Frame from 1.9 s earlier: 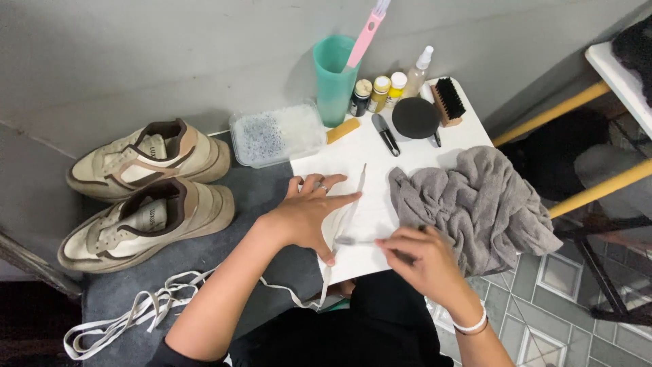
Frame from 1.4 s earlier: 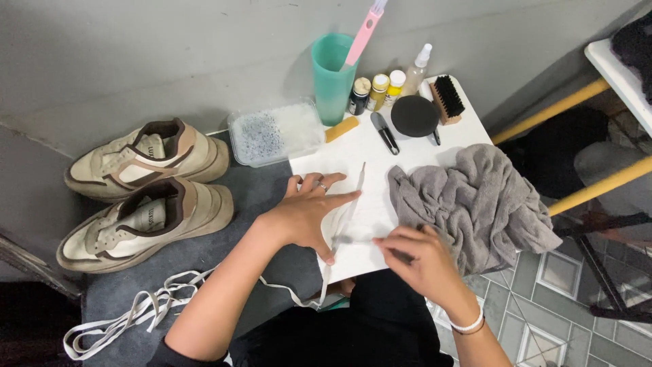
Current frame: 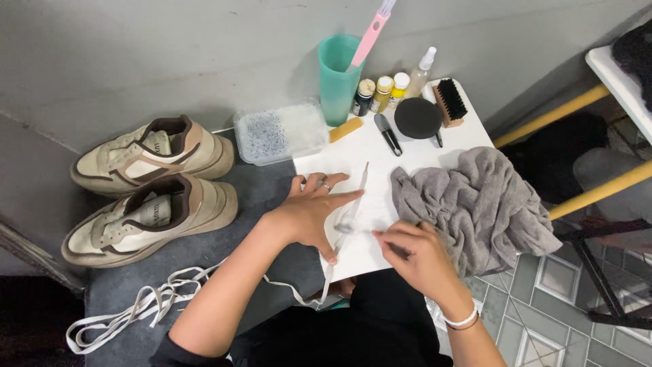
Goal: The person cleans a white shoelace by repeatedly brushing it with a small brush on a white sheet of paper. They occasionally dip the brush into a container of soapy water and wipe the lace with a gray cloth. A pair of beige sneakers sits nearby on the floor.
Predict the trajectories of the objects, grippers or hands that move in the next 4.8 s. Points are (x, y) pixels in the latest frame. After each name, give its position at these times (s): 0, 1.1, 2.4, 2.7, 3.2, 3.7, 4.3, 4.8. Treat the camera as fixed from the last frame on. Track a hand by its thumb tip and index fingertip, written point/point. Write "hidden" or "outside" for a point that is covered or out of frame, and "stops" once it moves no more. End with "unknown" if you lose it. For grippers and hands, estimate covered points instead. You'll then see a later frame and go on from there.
small white toothbrush: (371, 232) (376, 213) (382, 228) (377, 250) (370, 164) (338, 120) (352, 121) (347, 122)
right hand: (381, 243)/(375, 245) (388, 223)/(380, 220) (394, 239)/(385, 234) (389, 259)/(375, 249) (384, 175)/(372, 162) (353, 125)/(337, 117) (374, 128)/(354, 119) (362, 130)/(351, 120)

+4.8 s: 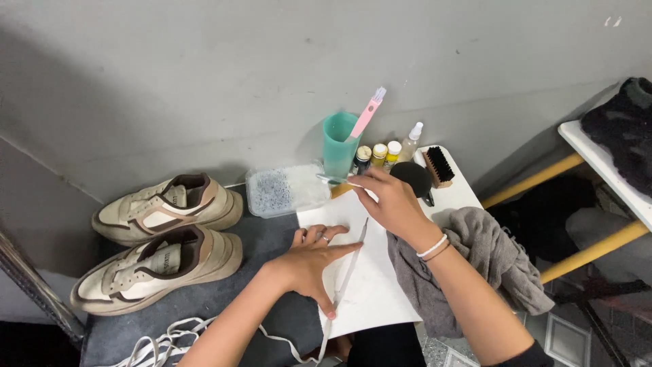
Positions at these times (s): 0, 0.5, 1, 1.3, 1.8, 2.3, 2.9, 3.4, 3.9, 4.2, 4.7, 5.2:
small white toothbrush: (346, 181) (338, 179) (377, 295) (361, 304) (364, 293) (359, 291) (368, 269) (383, 270) (349, 193) (346, 190) (370, 200) (381, 269)
right hand: (359, 189)/(350, 180) (350, 184)/(342, 182) (392, 312)/(382, 297) (376, 318)/(366, 305) (378, 307)/(367, 295) (374, 302)/(361, 290) (381, 280)/(372, 278) (397, 283)/(388, 278) (358, 196)/(348, 191) (356, 195)/(347, 189) (381, 207)/(373, 202) (394, 286)/(384, 270)

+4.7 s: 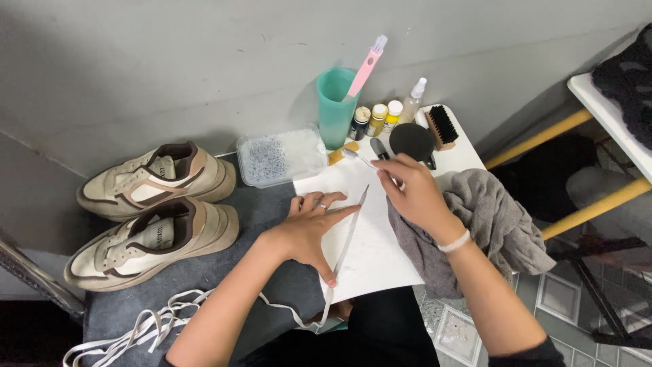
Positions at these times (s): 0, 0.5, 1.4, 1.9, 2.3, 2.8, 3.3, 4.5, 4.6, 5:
small white toothbrush: (370, 165) (382, 236) (383, 266) (368, 233) (358, 270) (354, 188) (320, 181) (316, 180) (311, 183) (324, 191)
left hand: (334, 292)/(355, 210) (331, 289)/(360, 213) (332, 288)/(359, 210) (333, 290)/(355, 213) (331, 289)/(355, 212) (335, 293)/(354, 212) (335, 290)/(339, 220) (339, 288)/(330, 224) (339, 291)/(329, 227) (340, 291)/(337, 217)
right hand: (381, 173)/(373, 167) (395, 252)/(385, 237) (392, 283)/(384, 269) (380, 245)/(372, 242) (371, 283)/(361, 282) (371, 203)/(357, 192) (338, 197)/(321, 185) (327, 192)/(317, 181) (323, 194)/(313, 185) (337, 202)/(327, 193)

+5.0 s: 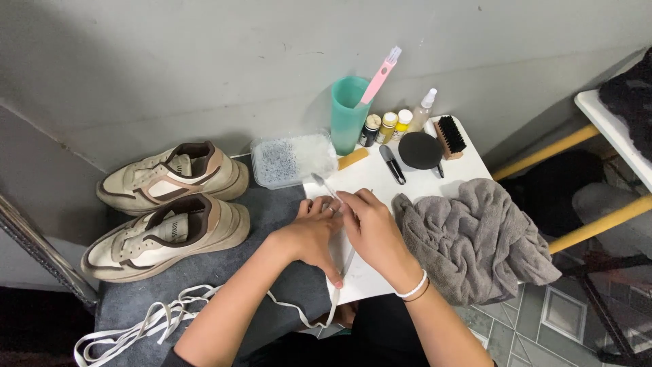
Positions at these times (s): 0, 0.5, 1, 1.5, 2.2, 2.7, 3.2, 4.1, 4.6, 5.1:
small white toothbrush: (334, 194) (342, 180) (380, 230) (368, 271) (398, 256) (385, 240) (368, 272) (373, 258) (382, 245) (402, 221)
left hand: (347, 292)/(345, 221) (344, 293)/(352, 217) (341, 292)/(363, 216) (337, 290)/(365, 216) (337, 290)/(366, 216) (341, 294)/(362, 218) (338, 292)/(365, 217) (336, 290)/(365, 216) (337, 290)/(366, 217) (347, 253)/(346, 218)
right hand: (347, 205)/(337, 197) (356, 197)/(341, 184) (394, 244)/(382, 237) (382, 283)/(364, 271) (409, 271)/(397, 254) (397, 253)/(385, 246) (380, 286)/(366, 274) (386, 276)/(373, 262) (393, 259)/(383, 243) (410, 235)/(401, 219)

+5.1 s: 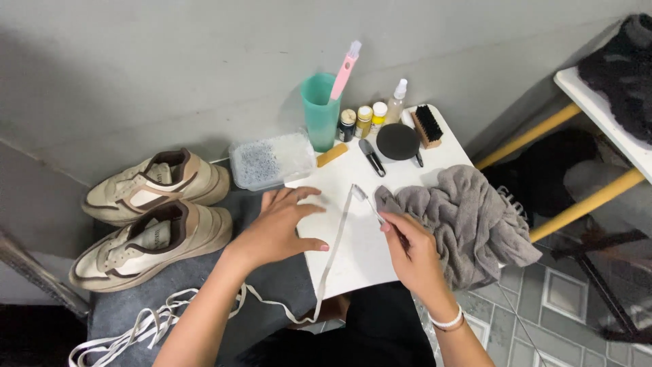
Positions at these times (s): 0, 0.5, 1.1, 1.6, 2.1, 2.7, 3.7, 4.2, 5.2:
small white toothbrush: (377, 214) (338, 158) (331, 160) stops
white shoelace: (325, 277) (325, 277) (325, 277) (325, 277) (325, 277) (323, 289) (318, 300) stops
left hand: (326, 250)/(326, 215) (280, 265)/(278, 255) (276, 271)/(274, 258) (273, 273)/(272, 262) (301, 260)/(304, 240) (322, 285)/(345, 215) (321, 300)/(341, 216) (322, 302)/(341, 214) (323, 297)/(340, 210)
right hand: (387, 227)/(378, 212) (348, 161)/(338, 154) (338, 163)/(328, 159) (390, 199)/(379, 201) (380, 222)/(376, 213) (352, 232)/(339, 228) (356, 241)/(340, 237) (369, 260)/(348, 258) (417, 219)/(402, 202)

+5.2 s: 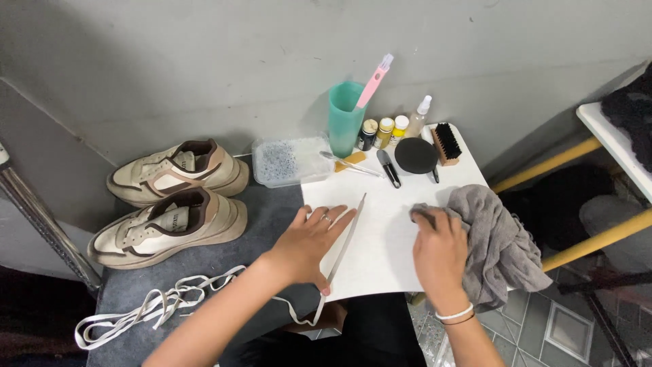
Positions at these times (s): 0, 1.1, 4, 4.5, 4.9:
white shoelace: (323, 297) (332, 276) (307, 261) stops
gray cloth: (485, 243) (471, 248) (468, 247) (468, 247) (487, 245)
left hand: (326, 297)/(353, 212) (329, 287)/(328, 277) unknown
right hand: (428, 230)/(415, 213) (344, 267)/(334, 262) (492, 188)/(485, 200) (488, 186)/(484, 188) (396, 219)/(383, 214)

